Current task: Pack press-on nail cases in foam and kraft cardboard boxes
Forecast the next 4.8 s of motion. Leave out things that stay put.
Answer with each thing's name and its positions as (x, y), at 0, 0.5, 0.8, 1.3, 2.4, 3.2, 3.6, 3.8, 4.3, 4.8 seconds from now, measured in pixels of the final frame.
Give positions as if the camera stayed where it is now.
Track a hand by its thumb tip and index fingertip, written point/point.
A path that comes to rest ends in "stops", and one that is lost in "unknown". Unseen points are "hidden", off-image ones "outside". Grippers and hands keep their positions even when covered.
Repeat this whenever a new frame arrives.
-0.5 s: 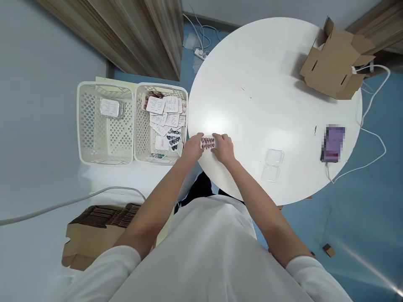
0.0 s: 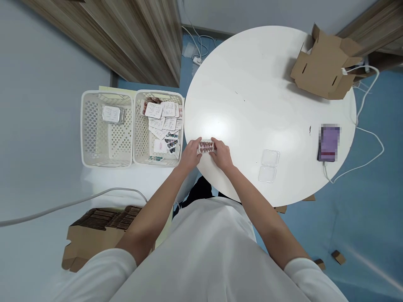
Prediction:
clear plastic hinged case: (268, 168) (268, 168) (268, 168) (268, 168) (271, 175) (281, 189) (290, 186) (293, 187) (295, 192) (295, 194)
card of pink press-on nails: (206, 147) (240, 163) (269, 177) (267, 174) (269, 180) (280, 194) (288, 192) (290, 193) (295, 195) (296, 195)
left hand: (200, 154)/(202, 138) (232, 170)/(236, 153) (260, 182)/(267, 168) (258, 180)/(265, 166) (263, 183)/(259, 174) (274, 199)/(267, 187) (283, 198)/(276, 185) (285, 199)/(281, 188) (285, 196)/(282, 189) (287, 196)/(284, 190)
right hand: (212, 152)/(211, 138) (245, 171)/(247, 153) (270, 184)/(274, 168) (269, 181)/(271, 167) (279, 185)/(277, 174) (296, 182)/(291, 178) (303, 181)/(298, 176) (308, 184)/(302, 174) (312, 191)/(308, 184) (312, 193)/(307, 184)

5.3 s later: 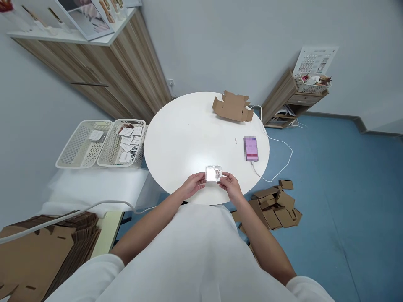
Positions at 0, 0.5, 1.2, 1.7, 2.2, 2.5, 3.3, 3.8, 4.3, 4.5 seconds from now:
clear plastic hinged case: (213, 174) (215, 174) (215, 172) (212, 172) (200, 168) (185, 164) (154, 153) stops
card of pink press-on nails: (215, 174) (215, 174) (215, 172) (212, 173) (200, 169) (184, 164) (154, 153) (154, 151) hidden hidden
left hand: (205, 175)/(209, 175) (209, 178)/(209, 172) (208, 178)/(206, 168) (206, 180)/(204, 168) (193, 177)/(191, 166) (180, 173)/(178, 163) (151, 162)/(150, 154) (151, 160)/(151, 152) (151, 164)/(148, 155) (145, 178)/(144, 171)
right hand: (221, 178)/(222, 174) (222, 178)/(224, 174) (222, 176)/(224, 172) (219, 180)/(220, 172) (206, 175)/(207, 167) (191, 169)/(193, 163) (160, 158)/(163, 153) (160, 157)/(162, 150) (159, 162)/(165, 152) (156, 170)/(159, 160)

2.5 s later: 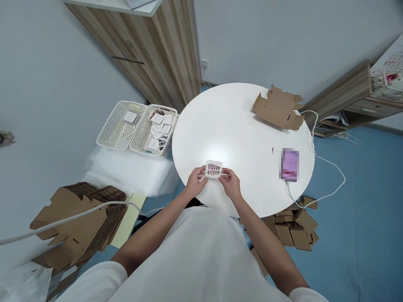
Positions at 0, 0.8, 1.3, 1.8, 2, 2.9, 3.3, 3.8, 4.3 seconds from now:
clear plastic hinged case: (213, 169) (183, 148) (183, 145) stops
card of pink press-on nails: (213, 169) (183, 148) (183, 145) hidden hidden (185, 143) stops
white foam sheet: (131, 169) (131, 169) (131, 169) (131, 169) (131, 169) (131, 169) (127, 166) (124, 166) (116, 167)
left hand: (206, 178)/(206, 166) (178, 157)/(178, 148) (178, 154)/(179, 145) (178, 159)/(176, 148) (171, 173)/(171, 165) (130, 187)/(124, 181) (129, 180)/(124, 177) (124, 177)/(127, 177) unknown
right hand: (220, 177)/(222, 169) (188, 155)/(191, 149) (188, 153)/(190, 146) (186, 158)/(193, 148) (183, 167)/(187, 156) (140, 185)/(140, 173) (139, 179)/(137, 170) (129, 182)/(133, 177) (117, 182)/(120, 182)

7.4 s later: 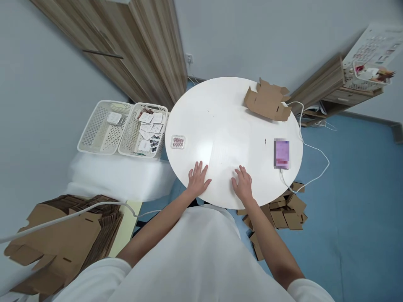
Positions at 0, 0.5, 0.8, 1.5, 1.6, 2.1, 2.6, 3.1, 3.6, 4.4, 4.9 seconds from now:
clear plastic hinged case: (178, 142) (176, 142) (178, 147) (225, 175) (227, 178) (224, 185) (224, 185) (224, 185) (219, 188) (217, 199) hidden
card of pink press-on nails: (178, 142) (178, 145) (178, 147) (225, 176) (227, 178) (225, 184) (222, 192) (222, 192) hidden hidden hidden
white foam sheet: (227, 159) (227, 159) (227, 159) (227, 159) (227, 159) (227, 159) (227, 169) (224, 170) (225, 167) (222, 174) (220, 172)
left hand: (209, 179)/(207, 167) (175, 153)/(169, 142) (177, 158)/(176, 148) (216, 184)/(219, 173) (219, 185)/(221, 174) (213, 198)/(215, 189) (211, 201)/(214, 191) (204, 193)/(208, 193) (205, 182)/(207, 174) (211, 200)/(212, 194) (211, 180)/(211, 178)
right hand: (234, 179)/(234, 170) (183, 153)/(186, 143) (185, 157)/(189, 147) (230, 188)/(229, 177) (232, 189)/(230, 178) (227, 197)/(226, 195) (224, 200)/(222, 200) (228, 207)/(226, 203) (234, 194)/(234, 188) (219, 203)/(221, 197) (226, 181)/(226, 182)

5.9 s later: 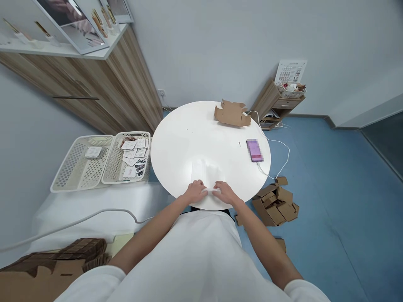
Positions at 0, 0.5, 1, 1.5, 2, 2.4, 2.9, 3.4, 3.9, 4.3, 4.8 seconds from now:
white foam sheet: (207, 178) (209, 179) (203, 180) (203, 178) (209, 176) (210, 177) (209, 182) (208, 185) (210, 182) (209, 182) (186, 173)
left hand: (207, 192)/(207, 192) (203, 193)/(209, 182) (201, 193)/(197, 179) (201, 187)/(199, 182) (212, 199)/(212, 189) (210, 190)/(212, 181) (211, 195)/(212, 183) (206, 189)/(206, 182) (202, 188)/(199, 182) (203, 190)/(202, 184) (184, 181)/(178, 177)

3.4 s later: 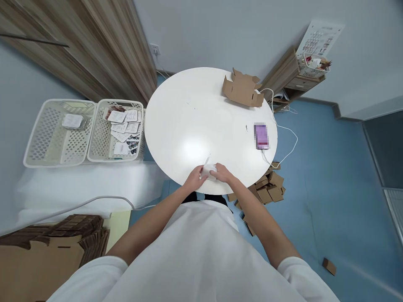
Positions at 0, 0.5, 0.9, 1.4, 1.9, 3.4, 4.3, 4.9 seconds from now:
white foam sheet: (209, 170) (211, 167) (210, 167) (186, 156) (159, 135) stops
flat kraft cardboard box blank: (39, 267) (39, 267) (39, 267) (39, 267) (39, 267) (39, 267) (39, 267) outside
left hand: (207, 175)/(207, 167) (203, 173)/(200, 166) (204, 174)/(202, 168) (183, 164)/(177, 159) (161, 147)/(148, 140) (162, 210)/(157, 203) (73, 270)/(67, 267) (67, 278)/(72, 268)
right hand: (210, 172)/(211, 173) (218, 176)/(222, 169) (215, 179)/(218, 167) (192, 166)/(193, 154) (164, 147)/(168, 135) (187, 176)/(186, 172) (81, 246)/(68, 235) (59, 242)/(58, 239)

